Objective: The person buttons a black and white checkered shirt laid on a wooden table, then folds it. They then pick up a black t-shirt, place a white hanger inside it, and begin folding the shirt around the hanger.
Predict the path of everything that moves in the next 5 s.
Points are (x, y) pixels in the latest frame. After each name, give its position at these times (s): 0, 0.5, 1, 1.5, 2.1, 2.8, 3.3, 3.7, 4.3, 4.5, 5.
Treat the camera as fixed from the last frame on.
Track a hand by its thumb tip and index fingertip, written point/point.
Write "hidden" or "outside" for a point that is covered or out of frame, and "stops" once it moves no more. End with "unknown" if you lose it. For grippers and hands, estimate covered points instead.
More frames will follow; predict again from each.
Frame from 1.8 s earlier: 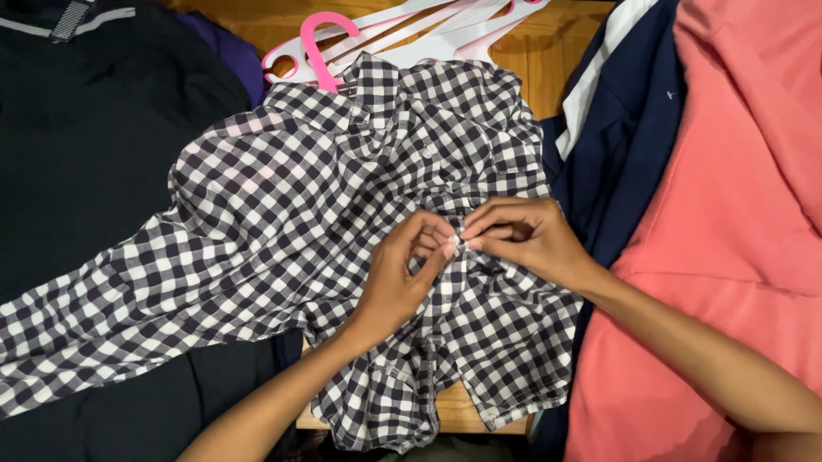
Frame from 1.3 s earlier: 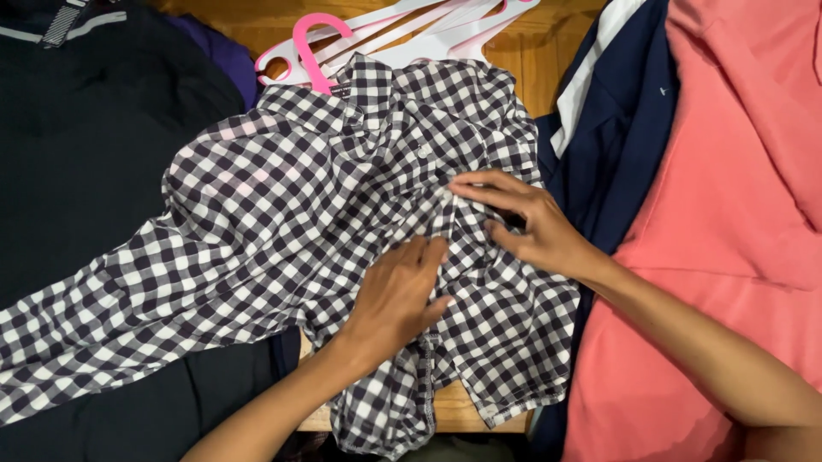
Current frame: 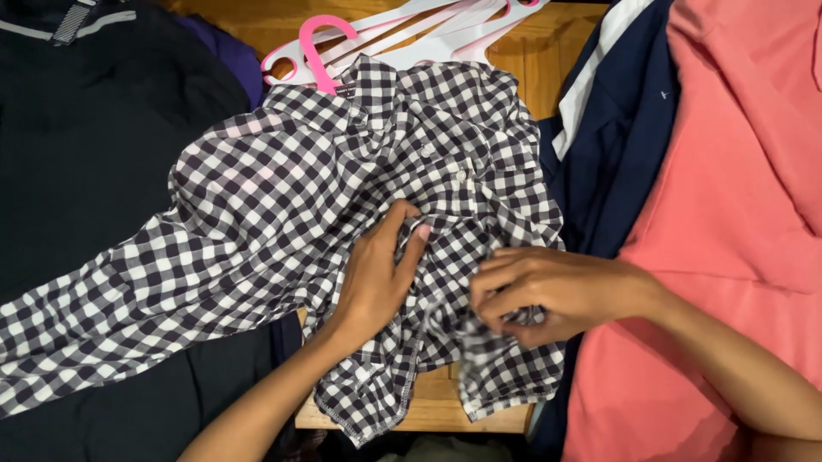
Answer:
black and white checkered shirt on pink hanger: (379, 212) (377, 208) (374, 211) (383, 230) (386, 241) (392, 256) (388, 266) (385, 268) (373, 301) (367, 311) (357, 264)
left hand: (424, 238)/(420, 229) (420, 228)/(416, 248) (432, 241)/(420, 246) (460, 282)/(440, 278) (454, 315)/(443, 312) (421, 400)/(438, 359) (394, 364)/(426, 347) (360, 380)/(420, 329) (404, 455)/(446, 447) outside/(434, 435) (250, 256)/(270, 183)
right hand: (503, 335)/(510, 335) (528, 282)/(496, 213) (466, 340)/(461, 334) (534, 342)/(522, 312) (492, 346)/(502, 328) (580, 320)/(573, 310) (496, 352)/(479, 305) (533, 345)/(501, 306) (536, 375)/(472, 322) (568, 403)/(496, 387) (470, 190)/(462, 158)

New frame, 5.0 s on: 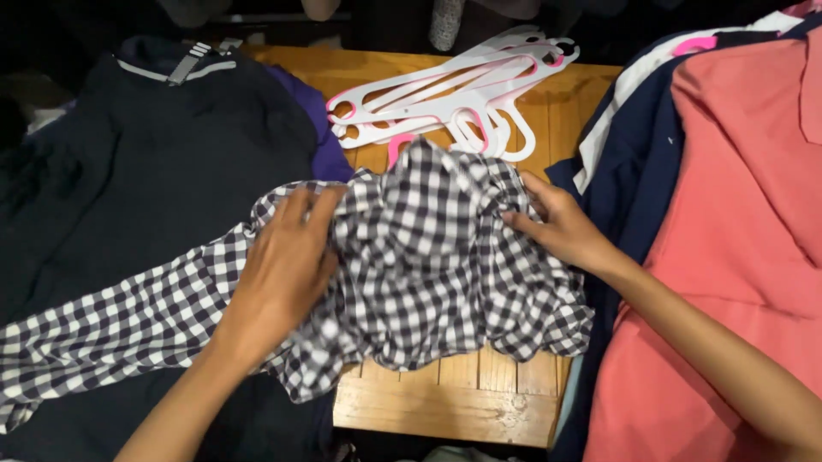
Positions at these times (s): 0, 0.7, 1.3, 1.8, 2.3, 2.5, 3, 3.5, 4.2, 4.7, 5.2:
black and white checkered shirt on pink hanger: (405, 269) (410, 257) (668, 304) outside (767, 186) (805, 174) outside outside outside outside outside
left hand: (320, 255)/(345, 195) (295, 233)/(286, 193) (491, 287)/(492, 228) outside (703, 64)/(725, 18) (731, 51)/(763, 13) outside outside (743, 327)/(772, 289) (740, 145)/(681, 123) (721, 149)/(648, 116)
right hand: (503, 213)/(497, 187) (522, 213)/(528, 209) outside outside outside outside outside outside outside (773, 361)/(760, 342) outside

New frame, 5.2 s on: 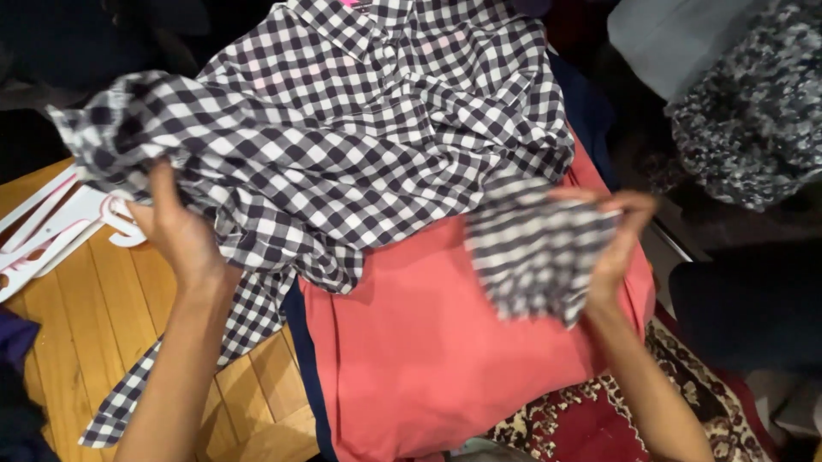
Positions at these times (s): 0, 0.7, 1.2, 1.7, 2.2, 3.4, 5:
black and white checkered shirt on pink hanger: (372, 154) (392, 184) (389, 188) (402, 207) (396, 214) (400, 240) (428, 208)
left hand: (169, 162)/(136, 154) (458, 445)/(485, 415) (472, 412)/(474, 375) (326, 310)/(331, 322) (334, 293)/(275, 238) (109, 344)/(127, 368) (520, 274)/(530, 235)
right hand: (595, 220)/(611, 213) (531, 208)/(566, 168) (479, 190)/(451, 173) (581, 220)/(555, 233) (461, 301)/(452, 236) (607, 216)/(588, 200) outside

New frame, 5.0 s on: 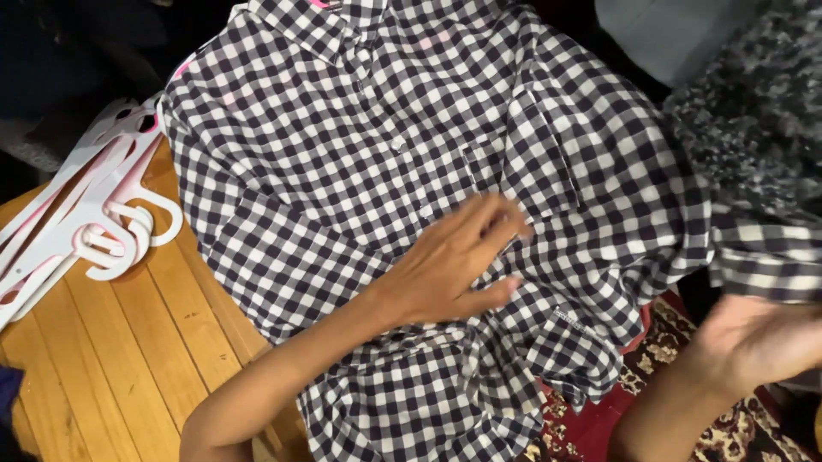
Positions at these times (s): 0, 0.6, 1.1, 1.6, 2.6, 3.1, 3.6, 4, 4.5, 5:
black and white checkered shirt on pink hanger: (417, 212) (379, 208) (366, 208) (381, 213) (405, 196) (398, 201) (412, 224) (407, 225) (415, 225) (425, 226)
left hand: (520, 279)/(526, 233) (455, 208)/(488, 161) (482, 248)/(507, 204) (409, 256)/(427, 257) (201, 40)/(207, 31) (390, 259)/(375, 215) outside/(498, 365) (428, 425)/(456, 427) outside/(493, 437) (446, 358)/(428, 289)
right hand: outside (645, 246)/(662, 244) (518, 267)/(509, 257) (523, 103)/(529, 110) outside (496, 163)/(524, 96) (648, 235)/(653, 223) (614, 325)/(606, 278) (572, 281)/(609, 235) (445, 289)/(447, 236)

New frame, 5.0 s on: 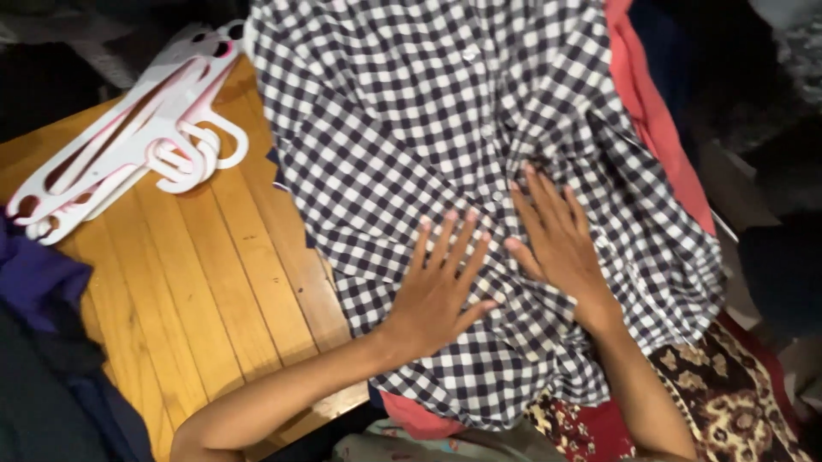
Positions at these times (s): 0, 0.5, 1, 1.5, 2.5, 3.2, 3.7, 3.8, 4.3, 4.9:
black and white checkered shirt on pink hanger: (469, 193) (178, 216) stops
black t-shirt: (36, 391) (36, 391) (36, 391) outside outside (23, 360) outside outside outside outside
left hand: (499, 302)/(489, 234) (367, 355)/(363, 298) (104, 383)/(79, 342) outside outside outside outside outside outside outside
right hand: (504, 238)/(512, 187) (464, 233)/(455, 215) (260, 298)/(256, 284) (110, 372)/(89, 366) (29, 325)/(22, 333) (234, 236)/(256, 247) (255, 213)/(244, 196) (267, 185)/(260, 186) (251, 150)/(276, 163) (243, 194)/(237, 195)

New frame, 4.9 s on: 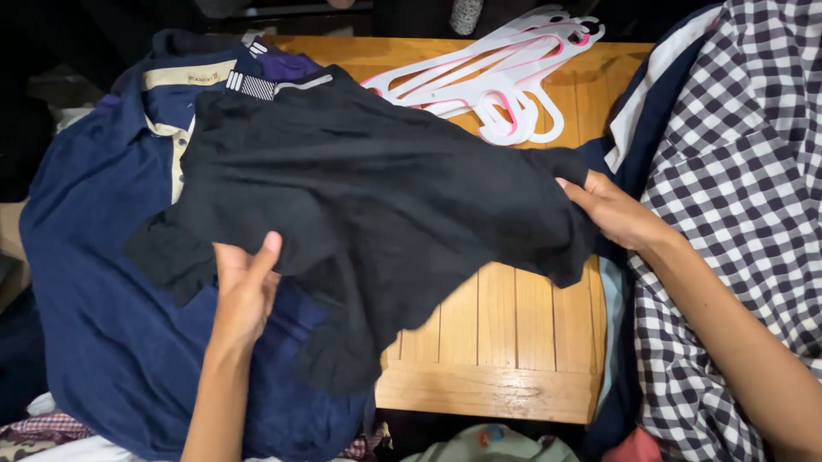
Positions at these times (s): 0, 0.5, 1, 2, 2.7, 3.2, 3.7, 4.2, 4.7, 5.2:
black t-shirt: (360, 205) (365, 198) (376, 205) (382, 195) (378, 198) (386, 213) (385, 215) (376, 212) (370, 217) (370, 217)
white plastic hanger: (485, 71) (485, 71) (485, 71) (485, 71) (485, 71) (485, 71) (485, 71) (485, 71) (486, 76) (491, 104)
left hand: (271, 233)/(230, 196) (334, 321)/(355, 236) (282, 238)/(271, 203) (418, 305)/(425, 287) (423, 300)/(416, 283) (396, 299)/(396, 316) (379, 307)/(395, 319) (403, 284)/(389, 273) stops
right hand: (554, 176)/(539, 173) (550, 237)/(546, 162) (560, 189)/(566, 153) (532, 260)/(533, 264) (544, 204)/(539, 218) (543, 278)/(528, 266) (567, 248)/(560, 256) (535, 157)/(531, 140) (527, 137)/(516, 130) (582, 71)/(567, 84)

